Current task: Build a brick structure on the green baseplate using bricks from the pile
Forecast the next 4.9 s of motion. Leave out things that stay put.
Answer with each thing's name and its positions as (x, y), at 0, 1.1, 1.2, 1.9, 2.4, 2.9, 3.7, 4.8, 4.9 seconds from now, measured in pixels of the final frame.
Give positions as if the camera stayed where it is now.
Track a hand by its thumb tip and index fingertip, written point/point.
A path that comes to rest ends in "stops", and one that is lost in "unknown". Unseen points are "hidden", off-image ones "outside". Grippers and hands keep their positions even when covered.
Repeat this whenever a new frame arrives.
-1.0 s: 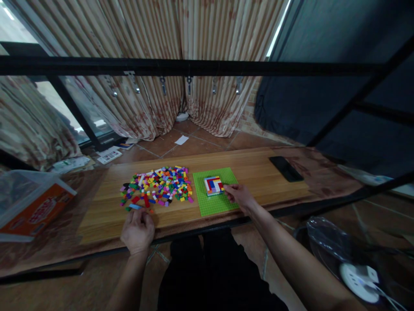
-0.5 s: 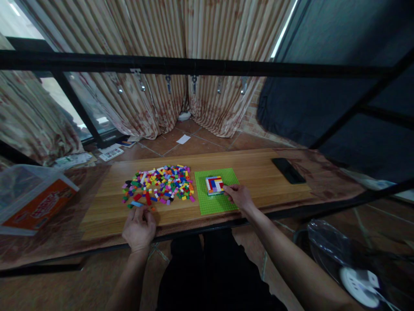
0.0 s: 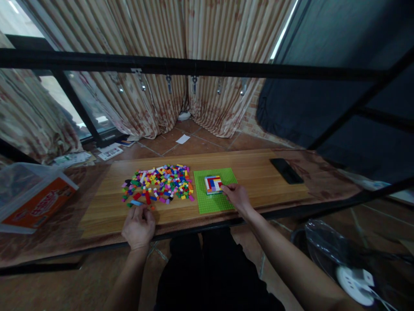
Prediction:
left hand: (145, 210)/(146, 207) (144, 209)/(146, 207) (145, 209)/(146, 207) (169, 278)/(167, 264) (186, 284)/(187, 270) (181, 286)/(179, 270) (193, 265)/(195, 252) (153, 204)/(131, 192) (150, 201)/(128, 190)
right hand: (221, 185)/(223, 192) (230, 211)/(226, 201) (231, 210)/(227, 201) (234, 207)/(229, 200) (235, 210)/(230, 201) (235, 211)/(231, 203) (237, 203)/(233, 204) (190, 180)/(187, 175) (179, 173)/(178, 167)

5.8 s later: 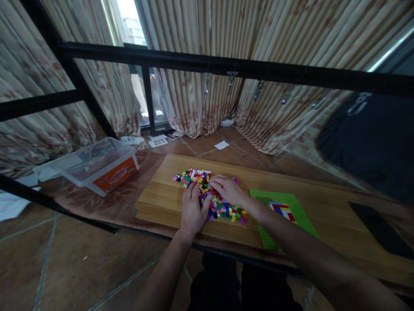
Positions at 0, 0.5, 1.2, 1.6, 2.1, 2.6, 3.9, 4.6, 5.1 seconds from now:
small white brick: hidden hidden hidden hidden (203, 189) (276, 213) (287, 203) stops
dark green brick: hidden hidden (181, 191) (183, 209) (194, 207) (191, 202) stops
left hand: (209, 197)/(200, 184) (185, 184)/(189, 176) (183, 193)/(183, 189) (184, 212)/(185, 208) (194, 209)/(196, 204) (194, 206)/(193, 199) stops
right hand: (211, 183)/(207, 185) (194, 175)/(191, 175) (196, 182)/(196, 185) (200, 187)/(200, 189) (205, 190)/(205, 191) (278, 217)/(272, 214) (291, 208)/(286, 201) (292, 205)/(286, 204) (287, 203)/(285, 202)

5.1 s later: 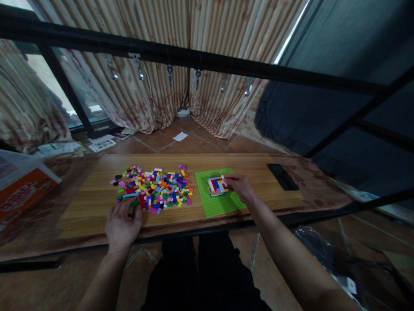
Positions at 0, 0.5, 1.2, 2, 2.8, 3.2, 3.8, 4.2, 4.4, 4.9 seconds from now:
green baseplate with brick structure: (219, 191) (218, 191) (217, 192) (215, 193) (212, 194) (213, 194) (212, 193) (208, 194) stops
small white brick: (223, 178) (222, 178) (221, 178) (220, 179) (216, 180) (217, 180) (216, 179) (212, 180) stops

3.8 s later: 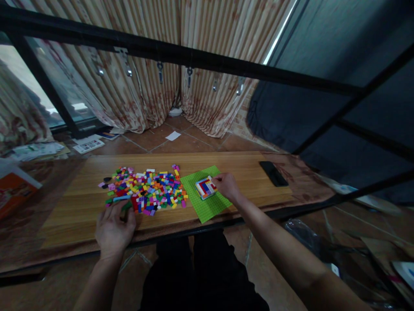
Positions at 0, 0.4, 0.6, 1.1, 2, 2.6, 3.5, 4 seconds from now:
green baseplate with brick structure: (206, 193) (203, 194) (202, 193) (202, 194) (201, 194) (209, 192) (220, 191) (220, 191)
small white brick: (210, 178) (206, 180) (206, 180) (206, 179) (205, 180) (212, 179) (220, 178) (220, 178)
left hand: (130, 209)/(129, 202) (130, 209)/(129, 202) (130, 210)/(129, 202) (131, 209)/(128, 201) (130, 209)/(127, 201) (130, 210)/(129, 202) (124, 213)/(126, 202) (121, 212)/(125, 201)
right hand: (211, 179)/(210, 185) (209, 181)/(207, 186) (209, 181)/(208, 186) (210, 182)/(208, 187) (208, 181)/(209, 189) (217, 182)/(216, 187) (146, 209)/(140, 210) (141, 215)/(134, 211)

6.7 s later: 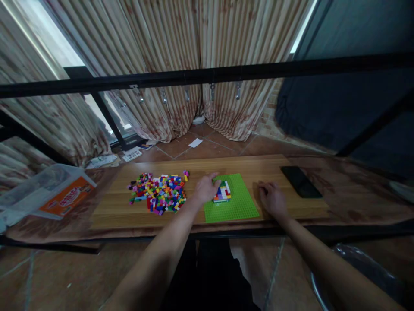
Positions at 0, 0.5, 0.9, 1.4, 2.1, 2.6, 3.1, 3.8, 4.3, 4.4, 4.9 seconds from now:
long light blue brick: (140, 199) (140, 199) (140, 199) hidden hidden (168, 201) (221, 208) (225, 191) stops
left hand: (218, 182)/(220, 176) (157, 229)/(161, 223) (139, 205)/(143, 199) (146, 199)/(146, 197) (146, 199)/(144, 196) (167, 196)/(167, 192) (218, 203)/(220, 200) (220, 200)/(224, 191) (222, 200)/(226, 190) stops
right hand: (261, 189)/(258, 187) (261, 190)/(259, 186) (262, 190)/(260, 187) (262, 188)/(259, 186) (262, 188)/(259, 184) (263, 187)/(260, 185) (225, 211)/(221, 207) (229, 194)/(226, 192) (228, 194)/(226, 193) stops

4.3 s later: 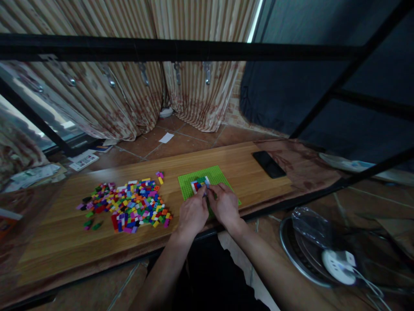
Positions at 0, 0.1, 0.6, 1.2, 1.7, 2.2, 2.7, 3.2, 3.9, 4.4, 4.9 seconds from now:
small yellow brick: hidden hidden hidden (156, 225) (156, 225) (156, 225) (156, 226) (154, 229) (184, 226) (198, 229) (227, 211)
small purple brick: hidden hidden hidden hidden hidden hidden hidden hidden (179, 227) (191, 229) (157, 216)
left hand: (204, 198)/(206, 186) (204, 198)/(206, 184) (202, 201)/(207, 184) (190, 212)/(190, 192) (152, 240)/(151, 228) (155, 244)/(155, 230) (155, 244)/(155, 229) (149, 236)/(154, 236) (179, 229)/(181, 229) (198, 231)/(198, 232) (166, 216)/(168, 220)
right hand: (209, 190)/(206, 189) (209, 190)/(206, 191) (211, 192)/(207, 192) (219, 212)/(211, 210) (179, 226)/(174, 224) (169, 224)/(167, 222) (157, 230)/(156, 224) (158, 233)/(155, 230) (186, 231)/(180, 228) (198, 233)/(193, 231) (226, 214)/(222, 210)

